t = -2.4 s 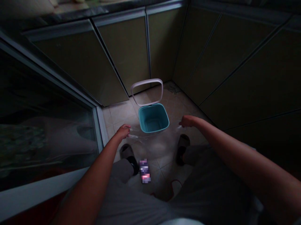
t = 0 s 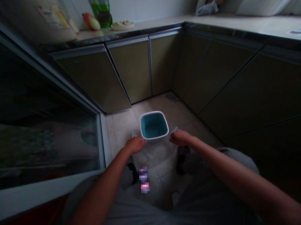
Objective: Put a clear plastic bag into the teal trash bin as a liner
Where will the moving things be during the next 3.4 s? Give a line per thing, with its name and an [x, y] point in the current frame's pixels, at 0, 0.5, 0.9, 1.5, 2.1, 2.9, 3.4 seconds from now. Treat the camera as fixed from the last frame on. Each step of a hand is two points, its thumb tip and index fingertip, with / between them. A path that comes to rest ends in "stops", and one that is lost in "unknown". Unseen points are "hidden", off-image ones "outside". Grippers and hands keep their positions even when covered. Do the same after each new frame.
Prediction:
white hinged rim of the teal bin: [154, 125] [154, 125] [153, 124] [153, 124] [153, 124] [153, 124] [150, 113]
left hand: [147, 142]/[142, 147] [150, 137]/[140, 140] unknown
right hand: [170, 140]/[174, 142] [163, 133]/[169, 138] [230, 130]/[200, 132] [175, 92]/[173, 105] [164, 135]/[165, 137] [162, 138]/[163, 139] [158, 112]/[160, 115]

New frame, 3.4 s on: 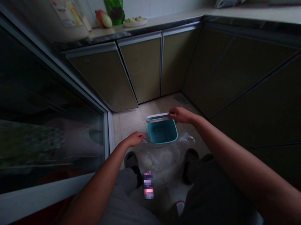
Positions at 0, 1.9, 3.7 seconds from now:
clear plastic bag: [164, 154] [164, 156] [173, 175]
white hinged rim of the teal bin: [160, 117] [157, 104] [157, 104]
left hand: [145, 137]/[146, 140] [138, 148]/[143, 143] outside/[163, 222]
right hand: [168, 116]/[170, 119] [186, 143]/[191, 144] outside

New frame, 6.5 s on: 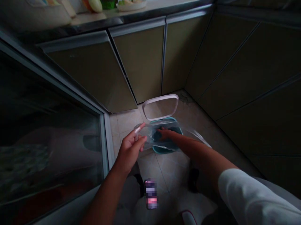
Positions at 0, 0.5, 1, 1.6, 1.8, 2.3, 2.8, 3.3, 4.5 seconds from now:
clear plastic bag: [160, 136] [159, 133] [163, 135] [165, 136] [165, 135] [165, 138] stops
left hand: [147, 135]/[145, 123] [144, 133]/[144, 129] [142, 131]/[143, 120] [151, 143]/[150, 140] [149, 143]/[149, 140] [148, 152]/[150, 152] [148, 155]/[148, 157] [149, 151]/[150, 150] [149, 134]/[148, 133]

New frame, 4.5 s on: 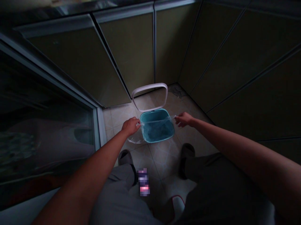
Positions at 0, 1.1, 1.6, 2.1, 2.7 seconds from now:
white hinged rim of the teal bin: [150, 97] [150, 97] [150, 97] [150, 97] [153, 103]
left hand: [140, 125]/[140, 124] [139, 114]/[139, 115] [140, 114]/[141, 116] [140, 114]/[140, 115] [135, 106]/[136, 108]
right hand: [174, 118]/[176, 122] [171, 111]/[172, 115] [168, 112]/[170, 117] [168, 114]/[170, 118] [177, 106]/[176, 108]

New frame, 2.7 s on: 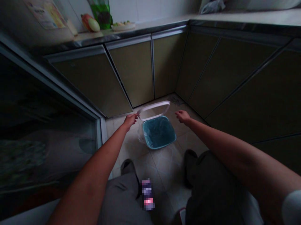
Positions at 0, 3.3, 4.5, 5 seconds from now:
white hinged rim of the teal bin: [154, 111] [158, 132] stops
left hand: [138, 114]/[139, 116] [148, 146]/[144, 131] [147, 146]/[145, 134] [147, 146]/[145, 134]

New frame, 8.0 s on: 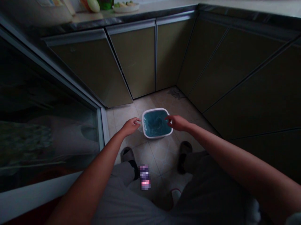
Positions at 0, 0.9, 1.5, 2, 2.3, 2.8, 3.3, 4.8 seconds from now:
clear plastic bag: [157, 123] [157, 123] [157, 123] [157, 123] [156, 124] [156, 125] [158, 124] [163, 162]
white hinged rim of the teal bin: [157, 123] [154, 106] [152, 98] stops
left hand: [140, 125]/[141, 121] [147, 147]/[149, 136] [146, 146]/[150, 136] [146, 141]/[147, 132] [147, 136]/[147, 133] [140, 126]/[140, 128] [142, 125]/[142, 129] [139, 146]/[139, 145]
right hand: [169, 124]/[165, 120] [165, 106]/[165, 103] [165, 100]/[165, 91] [161, 128]/[159, 126] [167, 118]/[168, 117] [172, 119]/[171, 121] [178, 115]/[180, 117] [190, 143]/[197, 151]

